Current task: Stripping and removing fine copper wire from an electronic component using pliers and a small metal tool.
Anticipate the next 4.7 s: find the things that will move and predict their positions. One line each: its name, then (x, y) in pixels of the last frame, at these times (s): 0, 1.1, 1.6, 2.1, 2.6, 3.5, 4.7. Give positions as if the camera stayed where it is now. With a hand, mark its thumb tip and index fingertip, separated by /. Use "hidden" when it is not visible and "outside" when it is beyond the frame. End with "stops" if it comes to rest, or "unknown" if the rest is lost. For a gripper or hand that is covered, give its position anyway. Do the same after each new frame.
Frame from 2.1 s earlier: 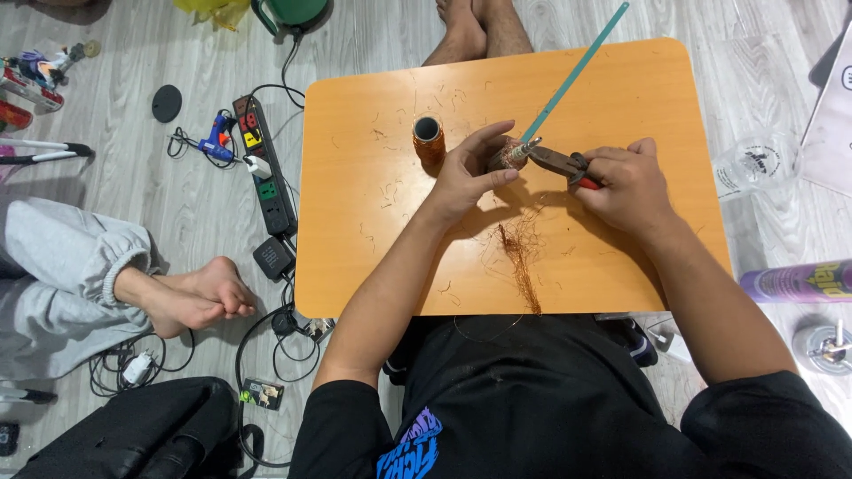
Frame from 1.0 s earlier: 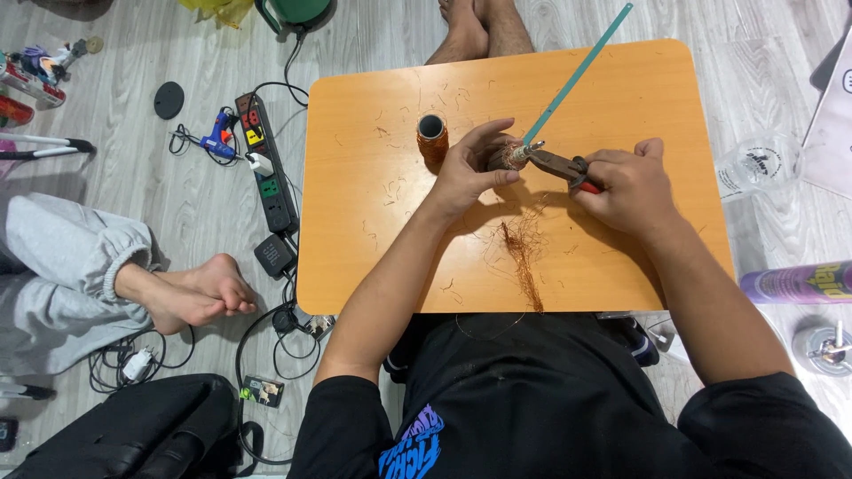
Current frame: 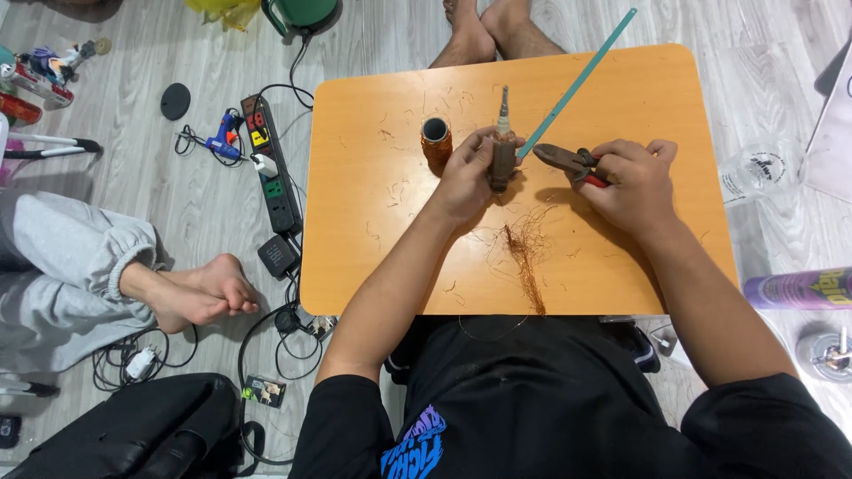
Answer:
small metal motor armature: (503, 154) (509, 161) (512, 163) stops
left hand: (487, 140)/(499, 130) (514, 161)/(521, 139) (515, 157)/(523, 143) (512, 153)/(528, 143) (506, 149)/(530, 150) (503, 149)/(536, 152) (512, 152)/(523, 141)

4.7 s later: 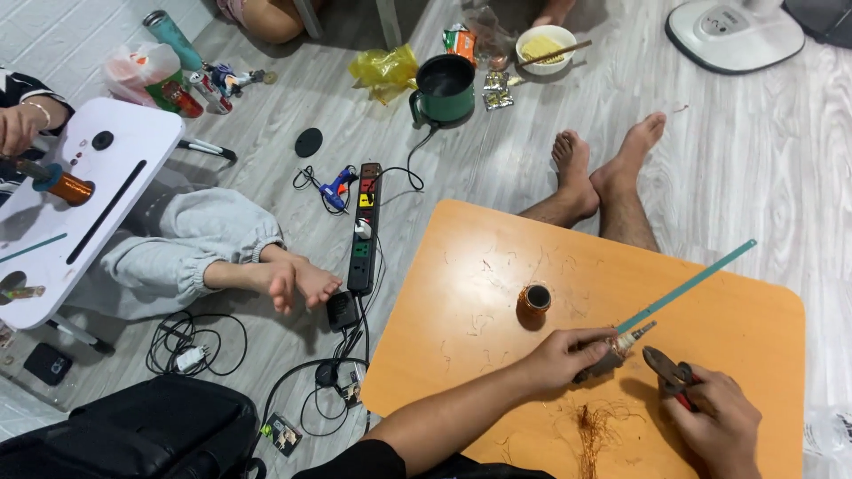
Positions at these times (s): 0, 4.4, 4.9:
small metal motor armature: (607, 357) (593, 347) (593, 347)
red-handled pliers: (678, 379) (646, 365) (646, 365)
right hand: (671, 383)/(685, 402) (640, 381)/(665, 394) (642, 379)/(667, 391)

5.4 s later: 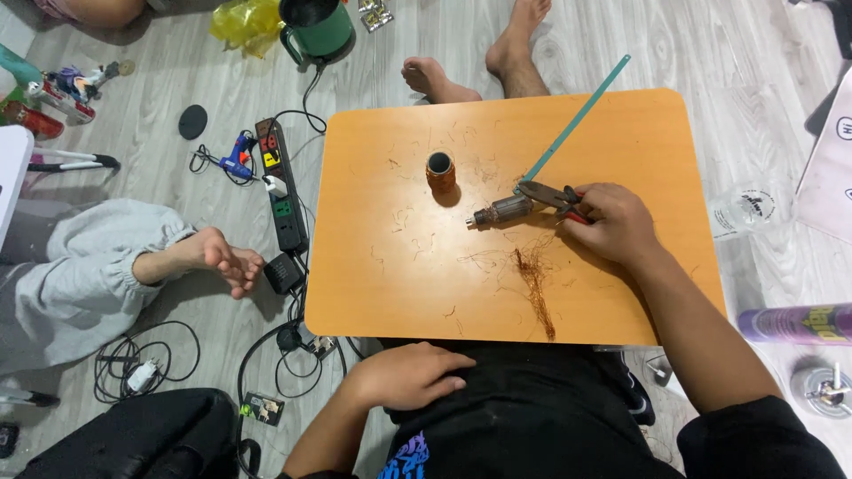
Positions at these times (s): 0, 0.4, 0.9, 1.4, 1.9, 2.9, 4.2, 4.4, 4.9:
small metal motor armature: (513, 208) (522, 209) (520, 210) (522, 207) (514, 204) (487, 186) (493, 182) stops
left hand: (463, 379)/(474, 359) (524, 231)/(526, 200) (527, 228)/(520, 198) (530, 222)/(522, 194) (525, 221)/(516, 193) (481, 180)/(508, 175) (490, 183)/(504, 165) stops

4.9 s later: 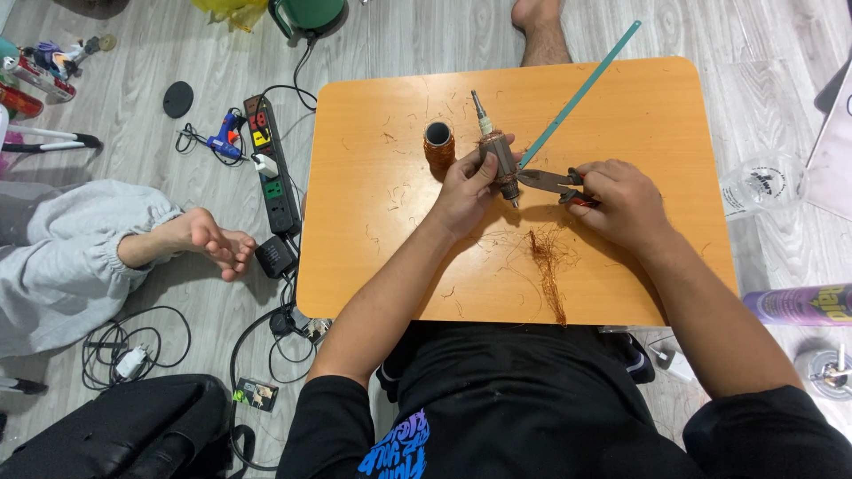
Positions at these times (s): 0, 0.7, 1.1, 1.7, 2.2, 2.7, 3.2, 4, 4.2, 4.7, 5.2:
small metal motor armature: (498, 156) (495, 157) (498, 164) (508, 184) (510, 188) (509, 187) (511, 183) stops
red-handled pliers: (568, 188) (571, 187) (572, 186) (574, 179) (568, 180) (564, 183) (562, 185) (573, 178) (578, 173) (568, 176) (581, 188)
left hand: (495, 154)/(511, 135) (489, 155)/(508, 139) (491, 159)/(513, 142) (506, 183)/(520, 171) (507, 185)/(522, 178) (509, 185)/(527, 182) (510, 177)/(530, 178) (510, 175)/(524, 180) (512, 171)/(525, 179) (514, 166)/(527, 175) (512, 166)/(527, 171)
right hand: (572, 199)/(593, 199) (578, 196)/(595, 199) (579, 193)/(598, 196) (570, 183)/(588, 185) (569, 181)/(579, 180) (564, 184)/(570, 181) (562, 185)/(571, 181) (572, 185)/(582, 182) (582, 182)/(590, 177) (574, 188)/(582, 183) (592, 190)/(601, 196)

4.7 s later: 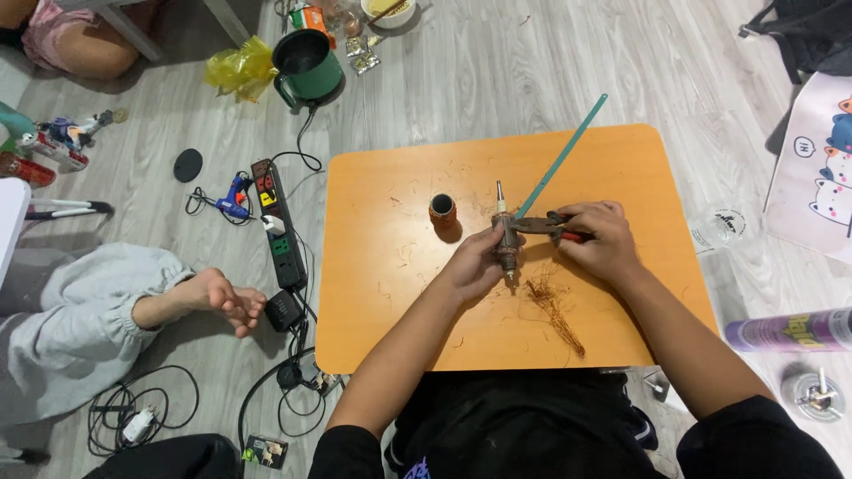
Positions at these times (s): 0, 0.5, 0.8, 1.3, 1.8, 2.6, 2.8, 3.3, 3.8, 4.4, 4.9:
left hand: (506, 222)/(518, 229) (503, 222)/(517, 224) (496, 223)/(516, 211) (496, 223)/(512, 209) (501, 226)/(510, 212) (500, 224)/(509, 221) (499, 222)/(508, 218) (499, 219)/(509, 217) stops
right hand: (560, 237)/(566, 232) (576, 237)/(584, 242) (580, 242)/(586, 247) (575, 244)/(584, 246) (570, 244)/(582, 243) stops

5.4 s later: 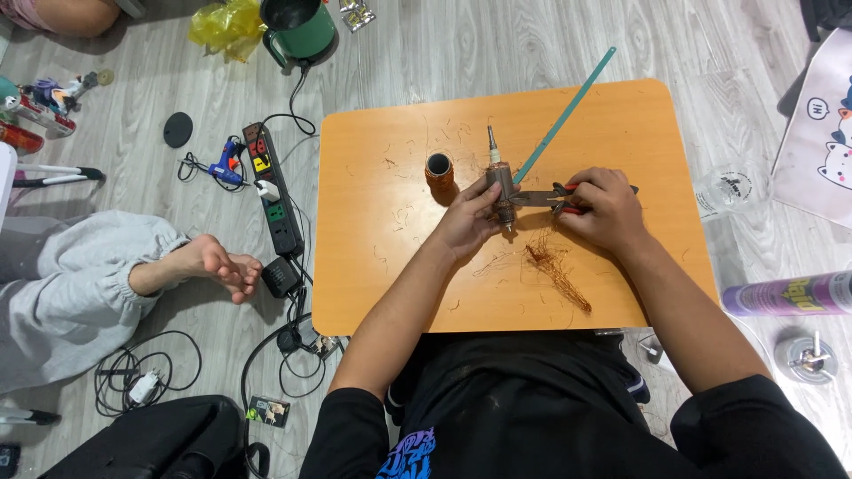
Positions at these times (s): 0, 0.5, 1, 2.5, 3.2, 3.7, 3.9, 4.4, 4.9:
teal hacksaw blade: (564, 116) (564, 116) (564, 116) (564, 116) (564, 116) (564, 116) (564, 116) (564, 112) (544, 96)
right hand: (568, 205)/(579, 206) (567, 206)/(579, 206) (562, 206)/(577, 207) (569, 196)/(584, 196) (554, 201)/(581, 198) (558, 185)/(566, 181) (544, 176)/(548, 169) (540, 183)/(538, 177) (567, 168)/(573, 151)

